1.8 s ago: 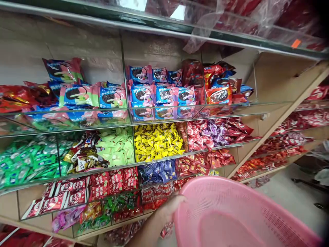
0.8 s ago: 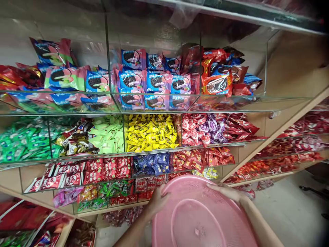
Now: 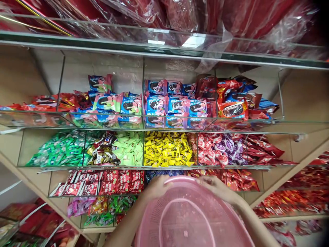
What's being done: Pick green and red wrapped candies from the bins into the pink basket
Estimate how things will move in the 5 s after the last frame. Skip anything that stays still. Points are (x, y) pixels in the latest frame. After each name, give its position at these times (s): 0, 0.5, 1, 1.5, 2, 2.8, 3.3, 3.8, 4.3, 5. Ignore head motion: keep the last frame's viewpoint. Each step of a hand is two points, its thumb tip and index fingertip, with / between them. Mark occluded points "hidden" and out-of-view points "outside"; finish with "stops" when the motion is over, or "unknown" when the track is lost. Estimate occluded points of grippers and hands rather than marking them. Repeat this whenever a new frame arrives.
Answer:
pink plastic basket: (188, 216) (168, 214) (172, 216) (172, 233) (168, 237) (163, 237) (128, 244) outside (43, 229) outside
left hand: (173, 184)/(169, 188) (154, 177)/(151, 182) (156, 178)/(152, 183) (156, 179)/(153, 183) (149, 182)/(144, 188) (142, 187)/(140, 192) (98, 207)/(97, 215) outside/(7, 246) outside outside
right hand: (199, 182)/(195, 185) (202, 176)/(200, 174) (184, 162)/(187, 164) (189, 164)/(193, 166) (191, 168)/(195, 164) (190, 163)/(192, 158) unknown

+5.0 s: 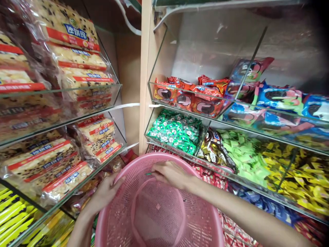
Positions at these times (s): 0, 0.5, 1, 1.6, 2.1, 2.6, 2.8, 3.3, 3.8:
pink plastic basket: (158, 206) (155, 212) (153, 198) (151, 202) (149, 205) (149, 196) (149, 195) (149, 198) (149, 200)
green wrapped candy: (150, 174) (149, 187) (148, 183) (146, 182) (141, 185) (143, 182) stops
green wrapped candy: hidden hidden hidden (167, 143) (144, 179) (144, 179) (144, 179) (144, 180) hidden
green wrapped candy: hidden hidden hidden hidden hidden hidden hidden (165, 136) (145, 176)
left hand: (128, 179)/(131, 175) (123, 185)/(124, 184) (120, 183)/(120, 183) (119, 182)/(120, 183) (116, 186)/(118, 184) (117, 185)/(117, 186) (118, 184)/(117, 185) (116, 185)/(116, 187) (116, 183)/(117, 184)
right hand: (157, 174)/(156, 176) (155, 182)/(154, 183) (171, 135)/(170, 132) (168, 142)/(167, 145) (147, 177)/(150, 175) (157, 152)/(152, 150) (167, 140)/(163, 136) (166, 141)/(165, 135) (148, 179)/(148, 178)

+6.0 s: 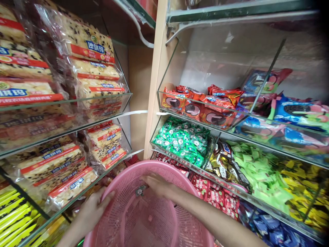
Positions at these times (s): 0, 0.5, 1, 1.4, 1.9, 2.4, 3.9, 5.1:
pink plastic basket: (149, 209) (150, 209) (149, 213) (149, 212) (150, 207) (150, 206) (151, 205) (149, 217)
green wrapped candy: (144, 187) (151, 190) (150, 190) hidden hidden hidden hidden hidden
green wrapped candy: hidden (162, 144) (146, 176) (148, 185) hidden hidden hidden hidden
green wrapped candy: hidden hidden hidden hidden hidden hidden (190, 149) (139, 191)
left hand: (117, 192)/(115, 196) (117, 195)/(114, 199) (116, 194)/(114, 200) (116, 196)/(114, 199) (115, 195)/(113, 200) (113, 195)/(111, 201) (115, 197)/(111, 204) (113, 202)/(111, 206)
right hand: (145, 192)/(142, 186) (161, 147)/(163, 144) (149, 176)/(151, 179) (150, 184)/(152, 187) (162, 156)/(162, 153) (174, 154)/(175, 150) (193, 151)/(193, 150) (138, 189)/(141, 189)

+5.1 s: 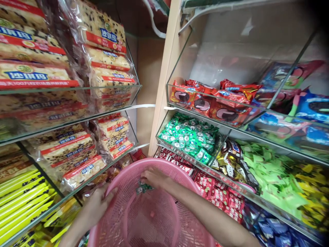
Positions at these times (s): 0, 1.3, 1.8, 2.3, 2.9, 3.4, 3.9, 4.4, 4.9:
pink plastic basket: (152, 207) (152, 210) (151, 202) (153, 200) (151, 206) (152, 202) (150, 205) (149, 208) (152, 205)
green wrapped candy: hidden hidden hidden (203, 159) (142, 184) hidden hidden hidden hidden
green wrapped candy: hidden hidden hidden hidden hidden hidden (205, 161) (147, 181) hidden
left hand: (118, 190)/(116, 194) (119, 191)/(115, 196) (116, 191)/(113, 196) (116, 191)/(113, 196) (114, 193)/(112, 200) (115, 193)/(112, 200) (113, 193)/(111, 199) (112, 194)/(112, 195) (116, 194)/(113, 200)
right hand: (142, 180)/(144, 180) (160, 176)/(155, 173) (157, 178)/(153, 174) (206, 159)/(207, 165) (144, 183)/(145, 187) (182, 162)/(178, 158) (194, 157)/(191, 160) (149, 179)/(151, 181) (155, 165)/(155, 158)

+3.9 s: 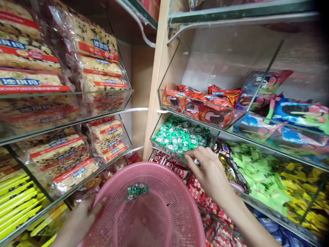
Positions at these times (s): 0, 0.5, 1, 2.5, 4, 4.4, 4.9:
pink plastic basket: (144, 209) (143, 212) (146, 209) (157, 201) hidden (156, 202) (156, 204)
green wrapped candy: (196, 162) (142, 185) hidden hidden hidden hidden hidden
left hand: (106, 198)/(104, 204) (106, 199)/(106, 200) (110, 199)/(106, 205) (154, 162)/(151, 168) unknown
right hand: (186, 158)/(183, 162) (144, 183)/(145, 184) (150, 168)/(150, 161) (187, 144)/(186, 140) (159, 172)/(155, 170) (185, 139)/(185, 139) (187, 140)/(186, 138)

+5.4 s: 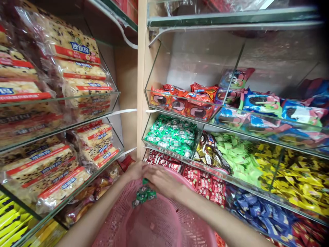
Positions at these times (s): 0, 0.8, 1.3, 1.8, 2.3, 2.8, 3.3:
pink plastic basket: (153, 211) (154, 205) (157, 199) (157, 199) (156, 204) (155, 211) (155, 208)
green wrapped candy: hidden hidden hidden (170, 137) (164, 144) (152, 191) (155, 197)
right hand: (150, 181)/(146, 180) (145, 192)/(144, 190) (170, 140)/(169, 134) (170, 139)/(170, 136) (165, 144)/(163, 144) (153, 188)/(154, 185) (160, 195)/(157, 191)

